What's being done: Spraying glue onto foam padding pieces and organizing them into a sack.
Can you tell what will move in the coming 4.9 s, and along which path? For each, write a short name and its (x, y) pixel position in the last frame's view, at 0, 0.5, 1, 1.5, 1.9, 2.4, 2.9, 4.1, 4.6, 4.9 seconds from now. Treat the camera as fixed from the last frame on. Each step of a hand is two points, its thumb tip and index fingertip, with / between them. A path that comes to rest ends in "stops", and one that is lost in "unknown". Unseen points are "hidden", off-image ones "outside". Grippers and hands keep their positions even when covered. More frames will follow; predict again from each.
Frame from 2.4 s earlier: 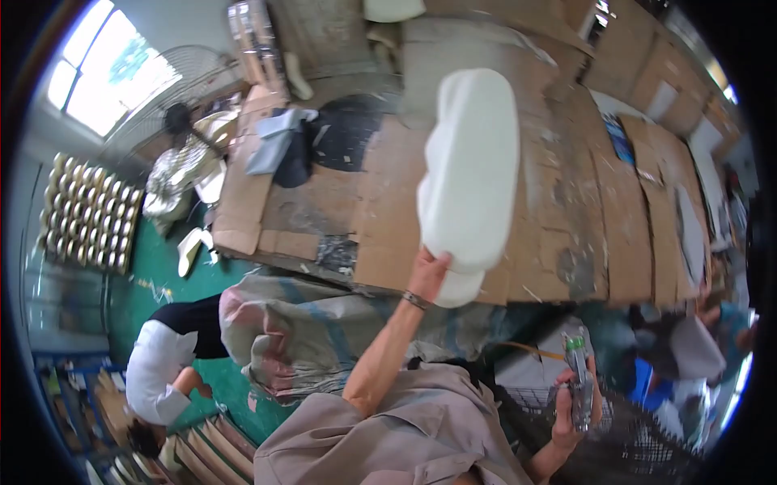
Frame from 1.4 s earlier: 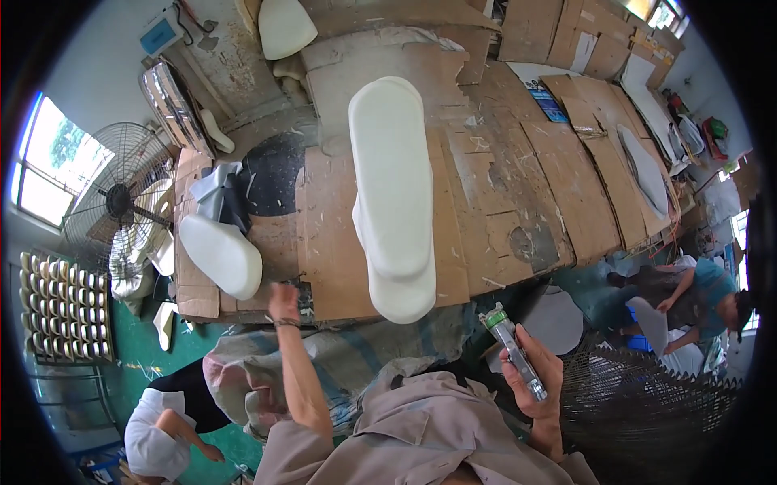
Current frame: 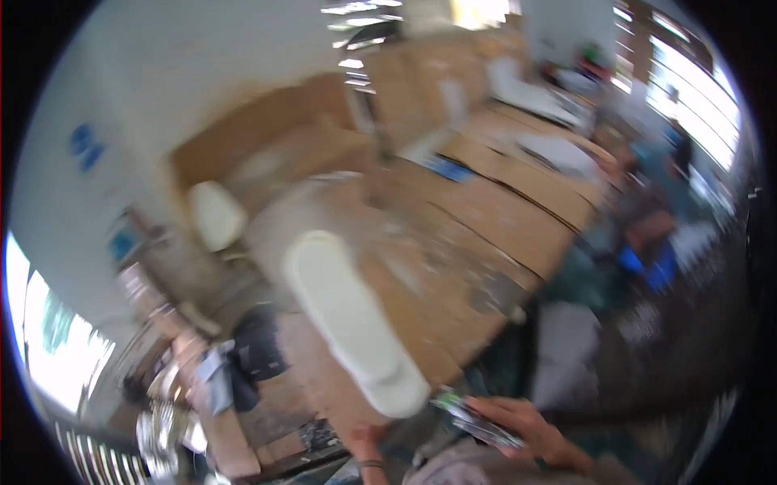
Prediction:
metal spray gun with green collar: (476, 422) (462, 427) (487, 426) (495, 437) (513, 446) (523, 424) (506, 383) (491, 400) (499, 442) (511, 448)
white foam seat pad: (342, 309) (342, 309) (342, 309) (342, 309) (342, 309) (341, 311) (329, 318) outside stops
left hand: (363, 424)/(362, 425) (316, 422)/(322, 415) (395, 456)/(399, 458) (403, 464)/(408, 468) (396, 452)/(398, 452) (380, 391)/(373, 386) (393, 366)/(376, 360) (348, 430)/(350, 427) (411, 431)/(409, 428) (413, 446)/(411, 444)
right hand: (484, 443)/(469, 401) (474, 445)/(460, 400) (484, 447)/(482, 409) (498, 445)/(495, 415) (517, 451)/(510, 421) (523, 436)/(517, 405) (505, 396)/(501, 365) (495, 412)/(484, 381) (498, 451)/(494, 420) (510, 452)/(509, 421)

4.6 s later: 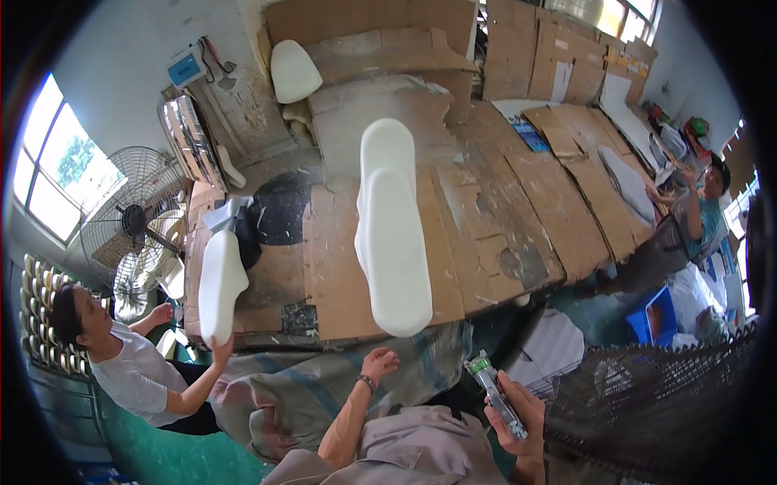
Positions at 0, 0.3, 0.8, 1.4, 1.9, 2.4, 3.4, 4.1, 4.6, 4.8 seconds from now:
metal spray gun with green collar: (497, 395) (502, 407) (511, 421) (510, 440) (519, 443) (540, 399) (501, 376) (439, 366) (447, 332) (450, 323)
white foam seat pad: (396, 252) (396, 252) (396, 252) (396, 252) (396, 252) (399, 254) (249, 287) hidden hidden hidden
white foam seat pad: (387, 145) (387, 145) (387, 145) (387, 145) (387, 145) (387, 145) (387, 145) (387, 145) (387, 145) (386, 194)
left hand: (390, 352)/(389, 349) (383, 368)/(382, 366) (386, 367)/(385, 364) (384, 340)/(385, 331) (383, 339)/(384, 331) (399, 331)/(386, 312) (336, 327)/(340, 322) (330, 323)/(325, 310) (361, 258)/(351, 262) (369, 252)/(360, 258)
right hand: (490, 405)/(503, 371) (499, 411)/(513, 379) (503, 432)/(516, 401) (510, 445)/(518, 416) (516, 457)/(520, 427) (532, 409)/(542, 377) (495, 385)/(499, 356) (434, 376)/(438, 338) (443, 353)/(454, 305) (447, 346)/(458, 295)

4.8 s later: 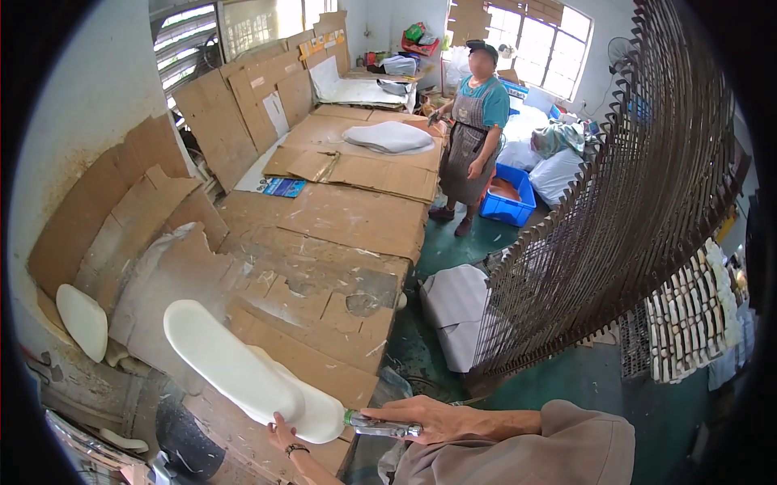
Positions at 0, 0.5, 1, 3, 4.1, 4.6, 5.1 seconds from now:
metal spray gun with green collar: (382, 426) (384, 420) (404, 405) (508, 414) (428, 412) (446, 417) (489, 420)
white foam seat pad: (233, 364) (233, 369) (241, 413) (265, 408) outside hidden hidden
left hand: (274, 412)/(274, 420) (281, 418)/(277, 421) (324, 434)/(317, 435) (348, 440)/(343, 435) outside (348, 484)/(345, 480) (369, 469)/(366, 466)
right hand: (401, 436)/(362, 407) (405, 427)/(365, 403) (413, 416)/(388, 394) (510, 418)/(488, 401) (437, 416)/(409, 402) (451, 419)/(427, 401) (494, 430)/(474, 412)

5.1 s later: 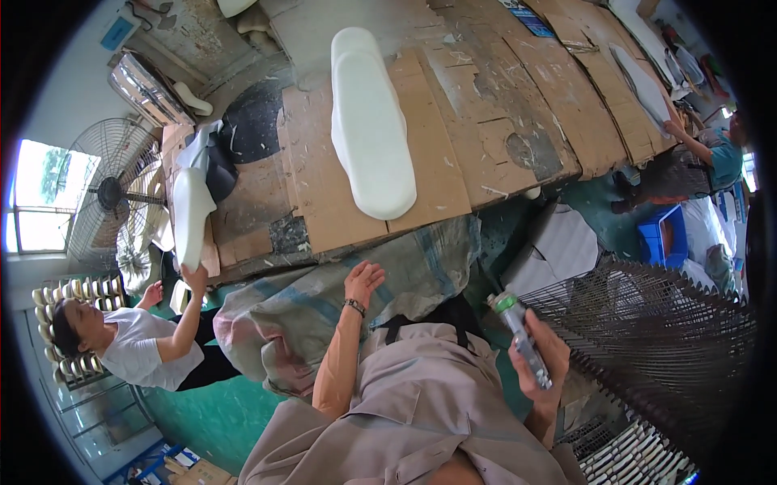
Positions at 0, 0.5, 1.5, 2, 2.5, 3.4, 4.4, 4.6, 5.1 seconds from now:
metal spray gun with green collar: (521, 338) (526, 355) (548, 307) (504, 290) (493, 225) (507, 241) (522, 320) (523, 325) (530, 336)
white foam seat pad: (374, 136) (374, 136) (360, 125) (208, 181) (206, 208) (206, 208) hidden hidden hidden
white foam seat pad: (353, 40) (353, 40) (353, 40) (353, 40) (353, 40) (368, 134) stops
left hand: (368, 266)/(368, 262) (368, 263)/(369, 258) (369, 196)/(354, 179) (245, 230)/(240, 221) (286, 188)/(301, 183) (376, 216)/(372, 208) stops
right hand: (510, 351)/(523, 316) (518, 369)/(527, 336) (542, 315)/(550, 278) (507, 304)/(506, 263) (498, 243)/(491, 201) (500, 259)/(505, 218) (523, 325)/(525, 289) (524, 330)/(529, 293) (529, 349)/(532, 310)

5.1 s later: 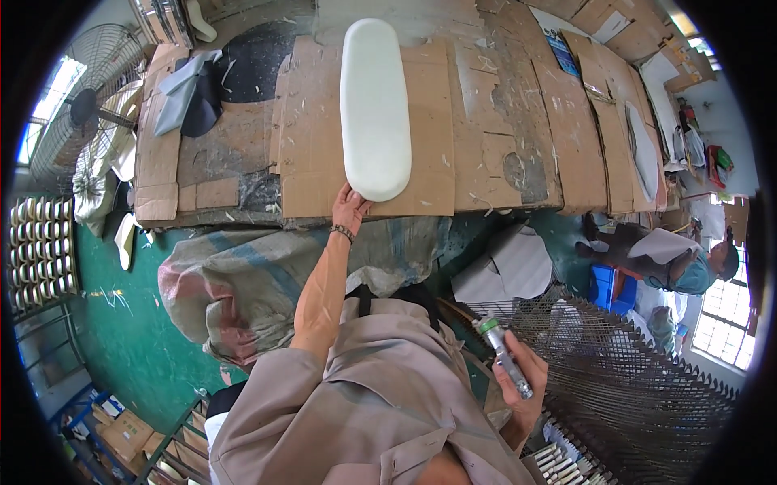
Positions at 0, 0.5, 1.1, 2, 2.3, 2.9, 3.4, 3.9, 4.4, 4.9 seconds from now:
metal spray gun with green collar: (504, 355) (534, 316) (470, 122) (462, 131) stops
white foam seat pad: (375, 109) (374, 109) (251, 62) (224, 151) stops
striped woven sack: (279, 281) (279, 281) (279, 281) (243, 288) (242, 297) (223, 300) (286, 269) (308, 278) (270, 284) (243, 280)
left hand: (357, 192)/(353, 179) (359, 195)/(355, 179) (268, 169)/(256, 153) (316, 271)/(313, 274) (292, 336)/(290, 351) (203, 245)/(207, 238) (311, 260)/(304, 258) (321, 259)/(313, 254) (303, 300)/(297, 286) (244, 356)/(245, 327)
right hand: (497, 366)/(510, 332) (522, 319)/(540, 289) (465, 138)/(476, 112) (351, 277)/(343, 268) (342, 274)/(342, 272) (247, 259)/(239, 245) (303, 222)/(297, 207) (363, 239)/(356, 230) (366, 256)/(346, 252) (338, 247)/(309, 241)

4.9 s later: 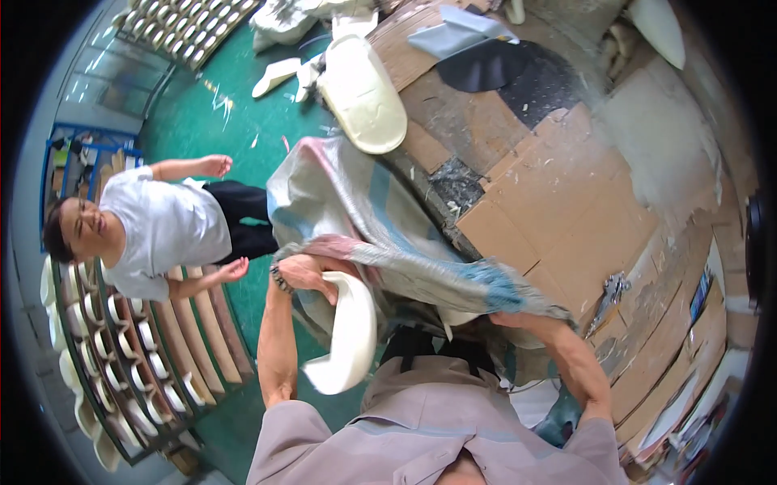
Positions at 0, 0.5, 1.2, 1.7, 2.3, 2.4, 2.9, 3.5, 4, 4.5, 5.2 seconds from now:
striped woven sack: (382, 236) (444, 287) stops
white foam seat pad: (344, 333) (261, 255) (386, 72) (527, 174) (440, 145) (431, 152) (492, 179) (613, 313) (656, 340) (635, 239) (614, 227)
yellowish foam seat pad: (459, 318) (505, 376) (671, 357) (686, 319) (695, 243) (675, 222) (611, 230) (664, 201) (664, 201) (664, 201) hidden
left hand: (340, 308)/(363, 286) (222, 201)/(243, 190) (325, 83)/(326, 60) (510, 196)/(486, 172) (414, 152)/(413, 139) (397, 156)/(407, 143) (457, 153)/(464, 144) (586, 223)/(583, 232) (608, 295)/(597, 328) (624, 253)/(616, 292) (581, 240)/(567, 247)
right hand: (491, 305)/(479, 282) (592, 348)/(602, 311) unknown

